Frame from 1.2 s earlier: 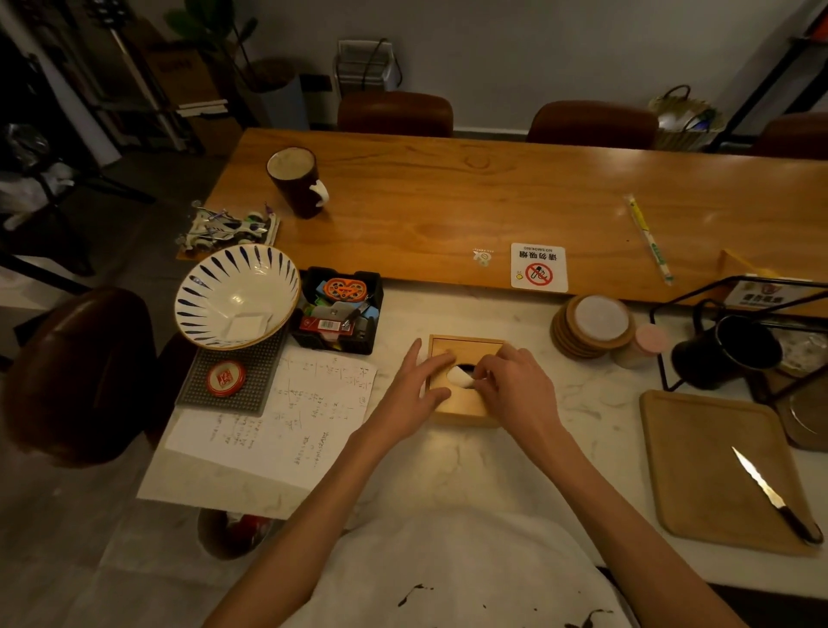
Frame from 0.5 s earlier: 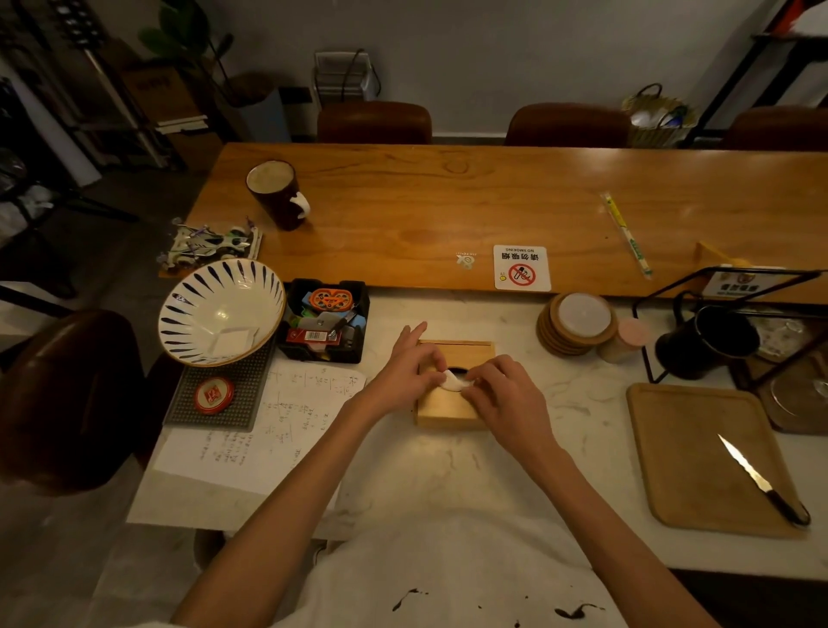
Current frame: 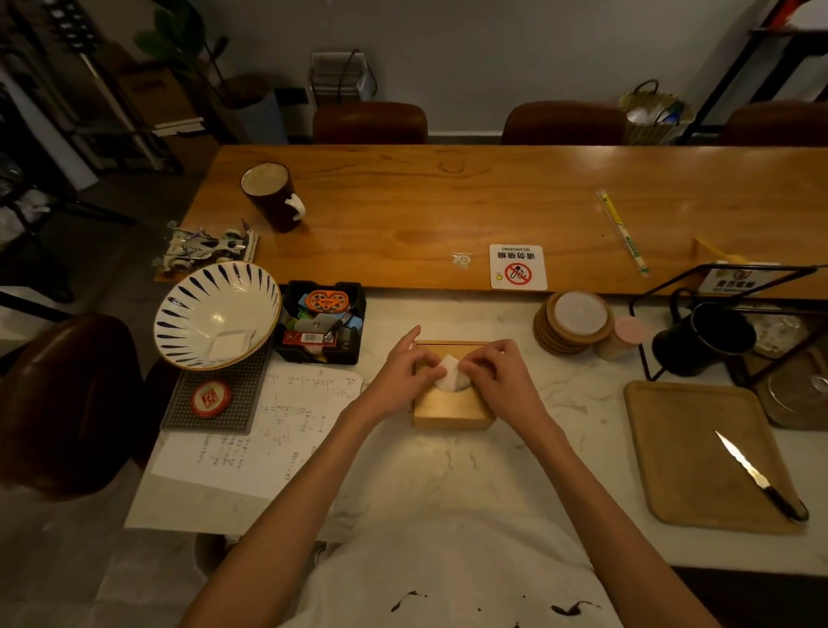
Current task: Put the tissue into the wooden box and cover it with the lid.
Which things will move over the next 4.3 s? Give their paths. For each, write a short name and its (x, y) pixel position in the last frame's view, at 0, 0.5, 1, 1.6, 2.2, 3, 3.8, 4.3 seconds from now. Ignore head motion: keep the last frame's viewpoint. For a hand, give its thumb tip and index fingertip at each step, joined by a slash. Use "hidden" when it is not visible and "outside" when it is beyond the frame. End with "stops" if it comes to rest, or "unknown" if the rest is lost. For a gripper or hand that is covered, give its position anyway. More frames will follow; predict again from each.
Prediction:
wooden tissue box with lid: (453, 386) (453, 386) (453, 386) (453, 386) (453, 386) (458, 350) (454, 317) (454, 317)
white tissue: (450, 374) (452, 372) (452, 370) (454, 371) (453, 371) (457, 337) (454, 306) (455, 303)
left hand: (446, 370)/(445, 369) (444, 375)/(442, 375) (440, 374)/(439, 373) (441, 372)/(440, 368) (440, 372)/(439, 369) (431, 336)/(419, 323) (429, 306)/(422, 291) (434, 303)/(418, 297)
right hand: (465, 363)/(465, 361) (468, 371)/(466, 370) (468, 373)/(465, 375) (473, 371)/(471, 373) (473, 371)/(470, 371) (498, 334)/(480, 331) (484, 312)/(486, 298) (475, 316)/(488, 308)

